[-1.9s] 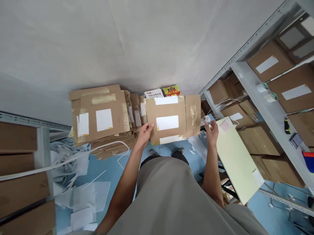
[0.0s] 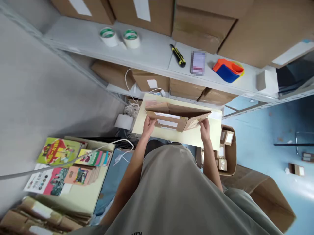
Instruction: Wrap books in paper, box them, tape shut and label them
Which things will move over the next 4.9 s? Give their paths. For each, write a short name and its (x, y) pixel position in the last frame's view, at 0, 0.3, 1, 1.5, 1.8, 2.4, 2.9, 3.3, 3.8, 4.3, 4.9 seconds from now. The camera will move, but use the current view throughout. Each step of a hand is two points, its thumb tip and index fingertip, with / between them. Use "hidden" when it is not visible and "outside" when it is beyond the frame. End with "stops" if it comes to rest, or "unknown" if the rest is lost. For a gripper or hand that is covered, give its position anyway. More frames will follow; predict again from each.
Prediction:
small cardboard box with white labels: (177, 117) (183, 118) (186, 121) (179, 121) (166, 124) (168, 127) (184, 123) stops
left hand: (157, 118)/(155, 115) (166, 115)/(165, 114) (174, 113)/(172, 112) (163, 118)/(161, 116) (143, 129)/(142, 129) (145, 131)/(144, 130) (166, 120)/(168, 118) (166, 128)/(171, 120) (171, 123)/(169, 120) (172, 121)/(171, 113) (173, 117)/(170, 116)
right hand: (199, 121)/(200, 120) (204, 120)/(201, 118) (204, 116)/(198, 116) (193, 112)/(190, 111) (173, 114)/(171, 112) (176, 118)/(175, 114) (199, 119)/(198, 118) (200, 120)/(200, 122) (200, 127)/(198, 122) (197, 122)/(198, 117) (198, 120)/(197, 120)

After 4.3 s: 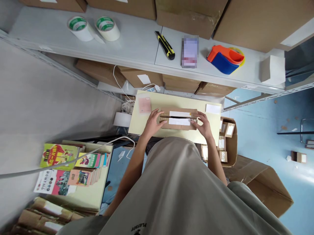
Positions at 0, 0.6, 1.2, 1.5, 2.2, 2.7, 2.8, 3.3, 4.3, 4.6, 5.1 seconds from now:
orange and blue tape dispenser: (226, 59) (226, 59) (226, 59) (226, 59) (222, 61) (218, 60) (211, 66) (182, 103) (182, 122) (194, 119) (176, 113)
left hand: (165, 121)/(164, 113) (166, 117)/(163, 115) (165, 115)/(163, 116) (165, 115)/(163, 115) (201, 75)/(206, 69) (204, 79)/(207, 72) (197, 90)/(197, 84) (174, 119)/(174, 117) (163, 114)/(163, 116) (155, 113)/(155, 116) (157, 113)/(158, 116)
right hand: (191, 121)/(193, 115) (193, 119)/(192, 118) (193, 120)/(192, 118) (194, 120)/(192, 118) (219, 72)/(227, 59) (213, 68)/(224, 61) (207, 73)/(214, 70) (175, 112)/(176, 107) (174, 129)/(183, 128) (180, 124)/(193, 125) (154, 120)/(174, 118)

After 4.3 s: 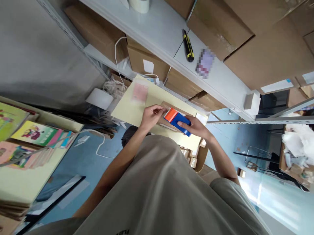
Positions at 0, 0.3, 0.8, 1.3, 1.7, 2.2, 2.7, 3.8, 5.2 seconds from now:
small cardboard box with white labels: (167, 117) (167, 117) (167, 117) (174, 119) (175, 121) (176, 121) (179, 125) (180, 128) (165, 121)
orange and blue tape dispenser: (179, 121) (189, 121) (172, 110) (170, 107) (170, 107) (175, 110) (177, 114) (193, 128) (172, 119)
left hand: (168, 108)/(164, 110) (154, 105)/(152, 108) (155, 105)/(154, 109) (159, 108)/(158, 112) (160, 110)/(159, 113) (163, 117)/(164, 109) (170, 121)/(171, 113) (173, 132)/(181, 115) (158, 124)/(159, 106)
right hand: (177, 125)/(182, 126) (184, 122)/(193, 126) (164, 109)/(180, 114) (160, 103)/(177, 111) (160, 103)/(178, 111) (165, 109)/(181, 115) (167, 114)/(184, 119) (188, 128)/(195, 131) (168, 118)/(170, 117)

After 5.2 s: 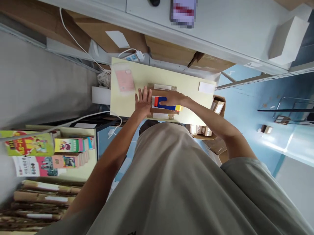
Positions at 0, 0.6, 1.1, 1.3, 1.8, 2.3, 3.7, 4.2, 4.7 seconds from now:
small cardboard box with white labels: (163, 104) (162, 101) (163, 101) (165, 103) (165, 103) (164, 101) (165, 90) (168, 86) (168, 90)
orange and blue tape dispenser: (166, 103) (195, 103) (193, 103) (200, 95) (238, 3) (230, 13) stops
left hand: (155, 110)/(150, 90) (154, 113)/(148, 91) (154, 115)/(149, 90) (170, 113)/(175, 86) (216, 71)/(241, 27) (155, 102)/(142, 93) (147, 103)/(149, 99) (141, 80)/(147, 82) (157, 95)/(146, 87)
right hand: (160, 104)/(164, 101) (191, 105)/(196, 104) (188, 104)/(192, 104) (197, 98)/(202, 99) (228, 18)/(235, 10) (203, 73)/(205, 63) (182, 105)/(182, 102) (191, 90)/(188, 87) (188, 95)/(187, 92)

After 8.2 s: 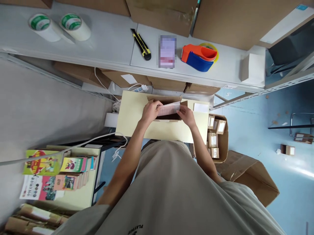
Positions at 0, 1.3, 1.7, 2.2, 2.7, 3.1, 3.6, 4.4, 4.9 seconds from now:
small cardboard box with white labels: (167, 112) (166, 111) (167, 110) (164, 112) (165, 112) (164, 114) (164, 115) (166, 118) (165, 119)
pink book in translucent wrapping: (168, 109) (163, 111) (165, 115) (158, 115) hidden hidden hidden hidden hidden
left hand: (160, 107)/(163, 106) (152, 110)/(157, 110) (156, 112)/(160, 110) (148, 118)/(144, 107) (150, 113)/(143, 99) (149, 112)/(149, 102) (150, 113)/(148, 111) (149, 115)/(150, 115) (149, 115)/(150, 115)
right hand: (175, 110)/(177, 106) (176, 114)/(180, 106) (175, 112)/(177, 107) (174, 118)/(180, 111) (176, 115)/(180, 107) (173, 112)/(178, 105) (176, 114)/(176, 113) (179, 118)/(177, 116) (177, 124)/(176, 118)

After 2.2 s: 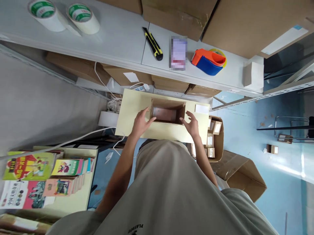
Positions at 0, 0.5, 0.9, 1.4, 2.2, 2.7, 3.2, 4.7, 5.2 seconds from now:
small cardboard box with white labels: (167, 112) (167, 112) (166, 114) (167, 115) (168, 118) (167, 119) (170, 120) (167, 120) (167, 120)
orange and blue tape dispenser: (209, 61) (209, 61) (209, 61) (209, 61) (209, 61) (209, 61) (209, 61) (185, 103) (168, 118)
left hand: (154, 118)/(150, 107) (154, 113)/(148, 98) (154, 111)/(154, 101) (154, 113)/(152, 111) (154, 115)/(154, 115) (154, 115)/(154, 114) (156, 116)/(157, 117) (179, 114)/(177, 112) (161, 121)/(163, 119)
right hand: (180, 118)/(185, 111) (180, 116)/(183, 108) (178, 112)/(182, 106) (180, 115)/(179, 113) (183, 119)/(181, 117) (181, 124)/(179, 118) (182, 124)/(181, 119) (181, 108)/(180, 107) (164, 123)/(169, 121)

